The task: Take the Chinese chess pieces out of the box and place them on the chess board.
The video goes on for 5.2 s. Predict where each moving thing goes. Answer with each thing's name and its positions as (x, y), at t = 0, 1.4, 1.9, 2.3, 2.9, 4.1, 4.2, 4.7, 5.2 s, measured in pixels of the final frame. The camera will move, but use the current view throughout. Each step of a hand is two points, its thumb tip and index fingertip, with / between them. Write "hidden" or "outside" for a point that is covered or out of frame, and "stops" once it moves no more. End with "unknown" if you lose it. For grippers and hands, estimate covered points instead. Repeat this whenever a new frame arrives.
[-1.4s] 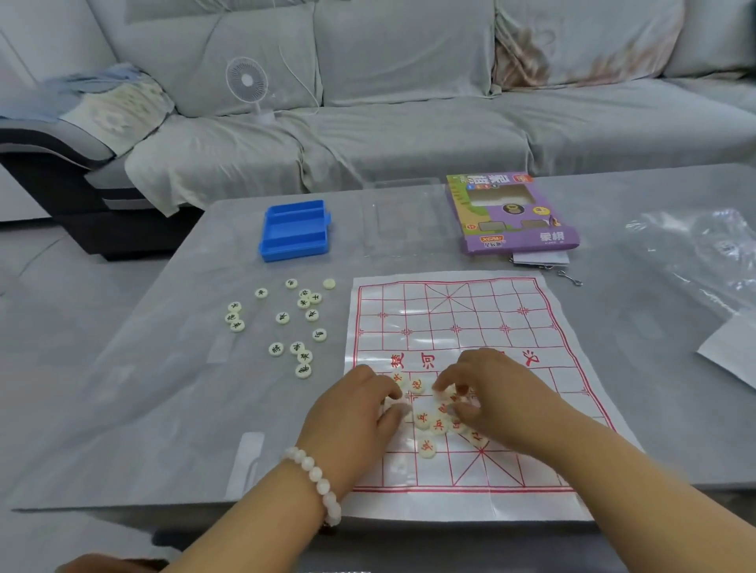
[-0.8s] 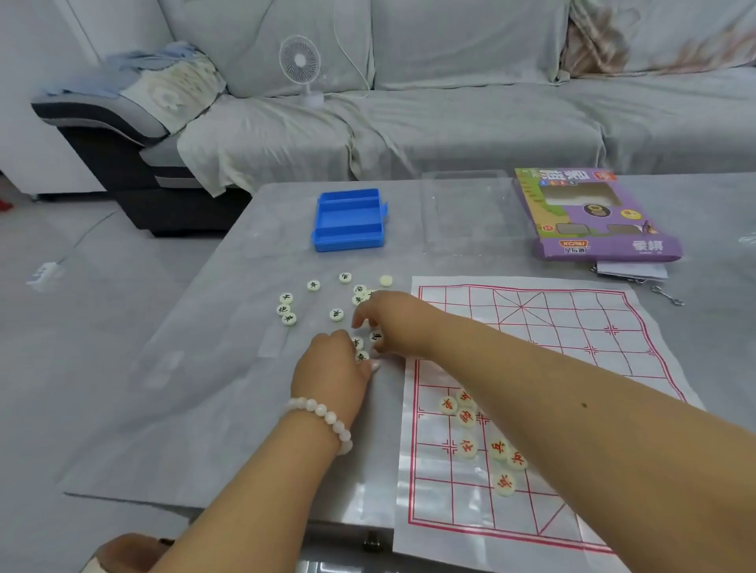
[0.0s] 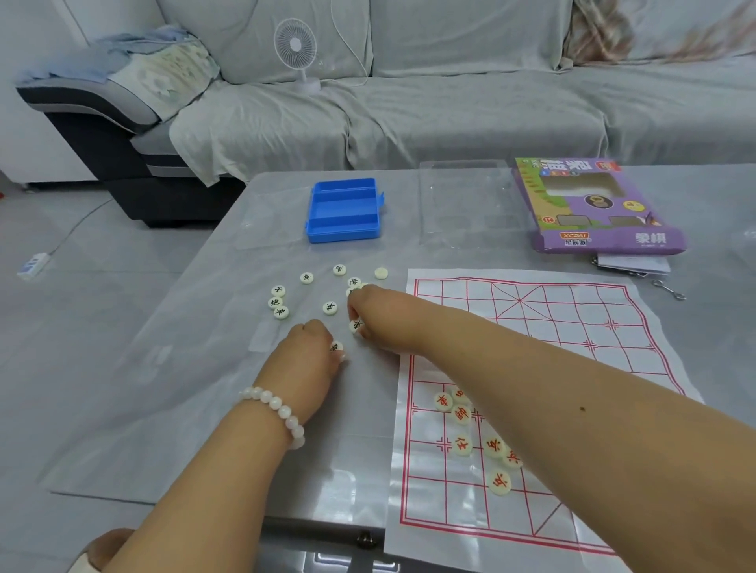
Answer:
black-lettered chess piece: (339, 269) (339, 269) (339, 269) (339, 269) (339, 269) (339, 269) (339, 269) (337, 274) (424, 262)
black-lettered chess piece: (380, 272) (380, 272) (380, 272) (380, 272) (380, 272) (359, 280) (362, 278) hidden hidden
black-lettered chess piece: (354, 282) (354, 282) (354, 282) (354, 282) (354, 282) (335, 302) (335, 301) (335, 301) (395, 287)
black-lettered chess piece: (366, 288) (366, 288) (363, 294) (425, 271) hidden hidden hidden hidden hidden
black-lettered chess piece: (352, 293) (352, 293) (352, 293) (383, 288) hidden hidden hidden hidden hidden
left hand: (341, 347)/(323, 343) (329, 313)/(316, 306) (336, 306)/(316, 299) (388, 286)/(364, 275) (485, 289)/(456, 279) (338, 298)/(320, 296) (337, 299)/(320, 295) (335, 297)/(319, 297) (395, 285)/(378, 274)
right hand: (360, 324)/(356, 312) (350, 306)/(378, 267) (362, 292)/(370, 278) (421, 271)/(430, 260) (510, 288)/(518, 275) (361, 282)/(363, 277) (353, 282)/(359, 269) (336, 263)/(340, 256) (418, 262)/(424, 257)

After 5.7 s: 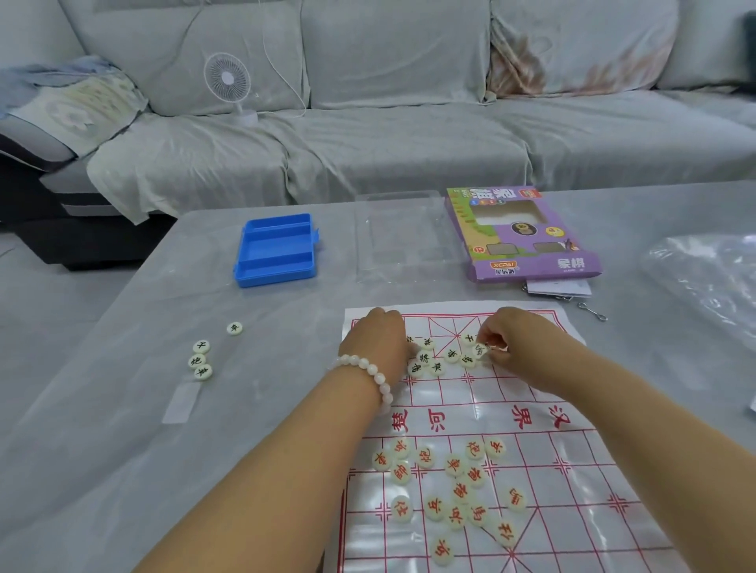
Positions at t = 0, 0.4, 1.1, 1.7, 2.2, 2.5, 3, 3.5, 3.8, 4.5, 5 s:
black-lettered chess piece: (234, 327) (234, 327) (245, 338) (254, 348) hidden hidden hidden hidden hidden hidden hidden
black-lettered chess piece: (201, 346) (201, 346) (201, 346) (245, 356) (470, 356) hidden hidden hidden hidden hidden hidden
black-lettered chess piece: (197, 360) (197, 360) (207, 355) (234, 357) hidden hidden hidden hidden hidden hidden hidden
left hand: (416, 341)/(397, 338) (316, 334)/(299, 322) (206, 352)/(190, 352) (232, 355)/(218, 352) (432, 372)/(416, 353) (461, 381)/(447, 362) (388, 367)/(381, 343) (380, 382)/(374, 348) (373, 375)/(366, 342) (365, 379)/(360, 343) (358, 377)/(356, 344)
right hand: (484, 351)/(477, 340) (409, 323)/(408, 313) (209, 343)/(193, 319) (251, 349)/(244, 343) (470, 360)/(454, 344) (489, 371)/(475, 341) (495, 361)/(476, 330) (491, 367)/(472, 335) (505, 362)/(485, 335) (492, 365)/(480, 336) (490, 373)/(478, 341)

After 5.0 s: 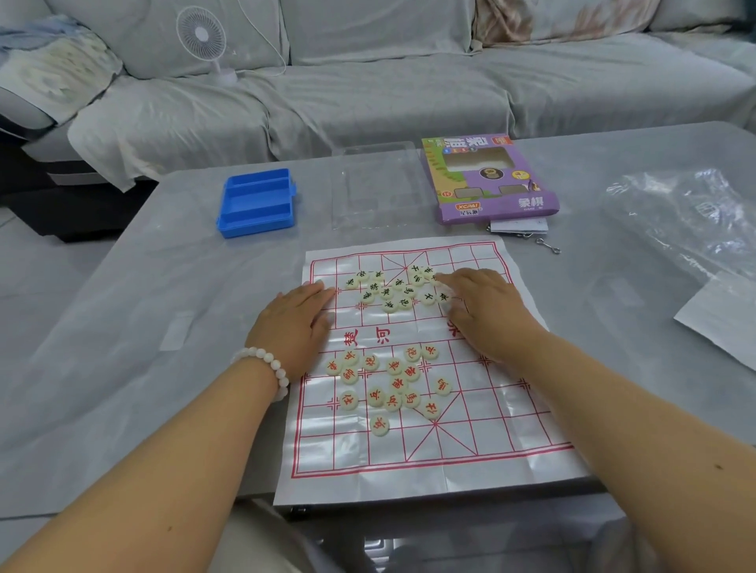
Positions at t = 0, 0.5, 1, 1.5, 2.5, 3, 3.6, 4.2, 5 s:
red general chess piece: (350, 376) (350, 376) (350, 376) (350, 376) (350, 376) (350, 376) (350, 376) (350, 374) (448, 434)
left hand: (331, 308)/(330, 281) (325, 321)/(327, 289) (325, 347)/(321, 316) (326, 349)/(321, 317) (325, 347)/(321, 318) (313, 341)/(318, 318) stops
right hand: (446, 298)/(438, 272) (445, 356)/(437, 344) (445, 393)/(438, 369) (433, 401)/(433, 362) (372, 397)/(372, 373) (410, 414)/(407, 392) (383, 423)/(387, 397) (343, 380)/(342, 349) (438, 438)/(436, 415)

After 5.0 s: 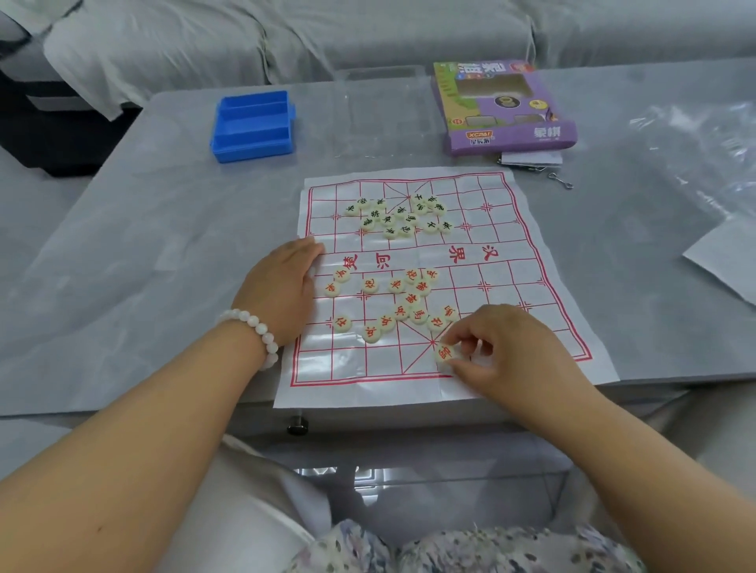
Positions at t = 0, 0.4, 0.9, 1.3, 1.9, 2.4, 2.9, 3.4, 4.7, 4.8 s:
red general chess piece: (444, 352) (436, 367) stops
red advisor chess piece: (436, 323) (436, 323) (436, 323) (436, 323) (436, 323) (436, 323) (436, 323) (482, 352) (470, 360) (470, 360)
left hand: (314, 262)/(317, 241) (314, 261)/(316, 237) (314, 259)/(315, 236) (312, 260)/(314, 238) (309, 260)/(311, 238) (311, 260)/(313, 240) (310, 259)/(312, 240) (311, 259)/(312, 240) (353, 317)/(340, 295) (348, 314)/(339, 299)
right hand: (435, 355)/(433, 336) (420, 377)/(422, 347) (419, 370)/(419, 342) (424, 368)/(424, 345) (449, 354)/(451, 336) (440, 306)/(440, 279) (436, 314)/(437, 284) (473, 365)/(469, 346) (452, 291)/(456, 292) (455, 290)/(457, 293)

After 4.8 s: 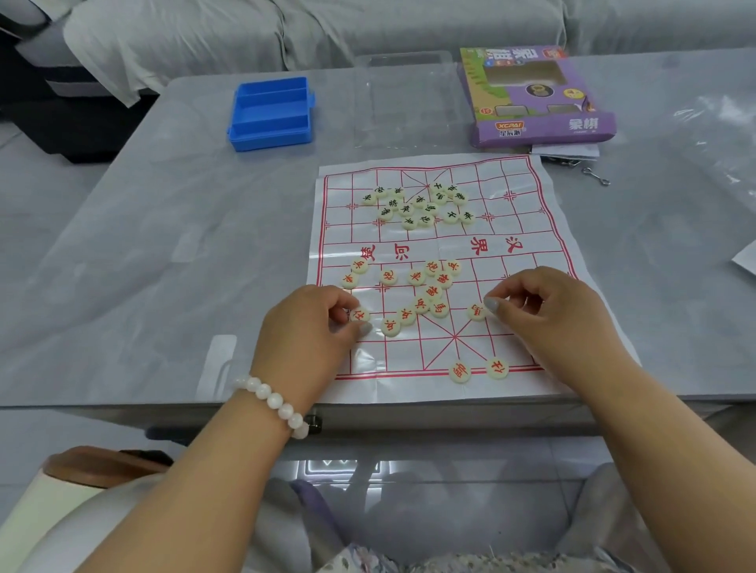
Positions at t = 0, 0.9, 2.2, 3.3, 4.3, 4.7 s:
red advisor chess piece: (359, 315) (425, 371) stops
red elephant chess piece: (443, 279) (443, 279) (486, 269) (536, 363) stops
red elephant chess piece: (432, 292) (432, 292) (432, 292) (432, 292) (431, 287) (417, 306)
left hand: (369, 314)/(359, 298) (447, 371)/(435, 333) (360, 276)/(347, 257) (416, 297)/(404, 280) (443, 277)/(433, 259) (451, 268)/(419, 281)
right hand: (484, 292)/(486, 296) (487, 284)/(487, 288) (478, 270)/(477, 250) (532, 370)/(526, 335) (500, 309)/(501, 292) (510, 305)/(512, 291)

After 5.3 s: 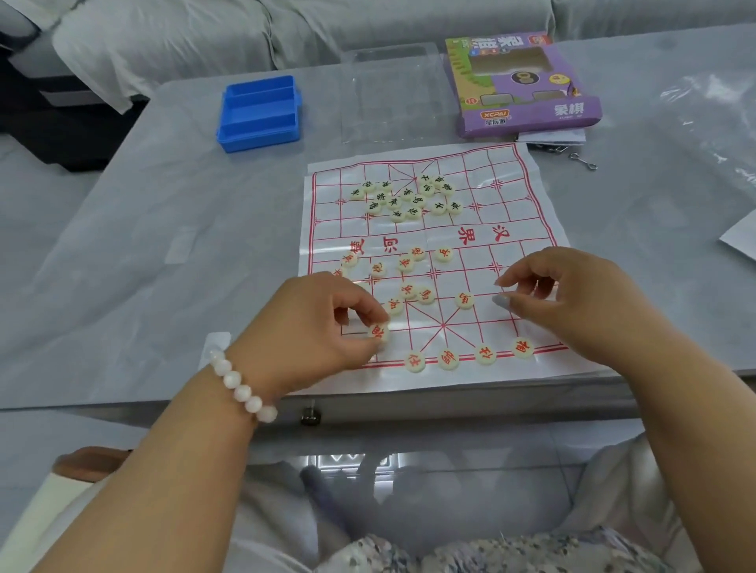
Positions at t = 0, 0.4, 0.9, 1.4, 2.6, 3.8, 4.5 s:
red elephant chess piece: (378, 332) (377, 362) stops
red horse chess piece: (465, 300) (465, 300) (465, 302) (533, 311) (560, 346) stops
red horse chess piece: (426, 294) (426, 294) (426, 294) (426, 294) (427, 298) (339, 364) (339, 364)
left hand: (389, 340)/(392, 320) (391, 365)/(392, 351) (363, 307)/(356, 290) (371, 289)/(362, 274) (443, 292)/(437, 271) (340, 335)/(344, 311) (334, 268)/(327, 258)
right hand: (490, 291)/(495, 281) (489, 292)/(488, 280) (460, 300)/(456, 285) (528, 321)/(523, 303) (559, 356)/(548, 310) (527, 327)/(514, 294) (444, 287)/(440, 272)

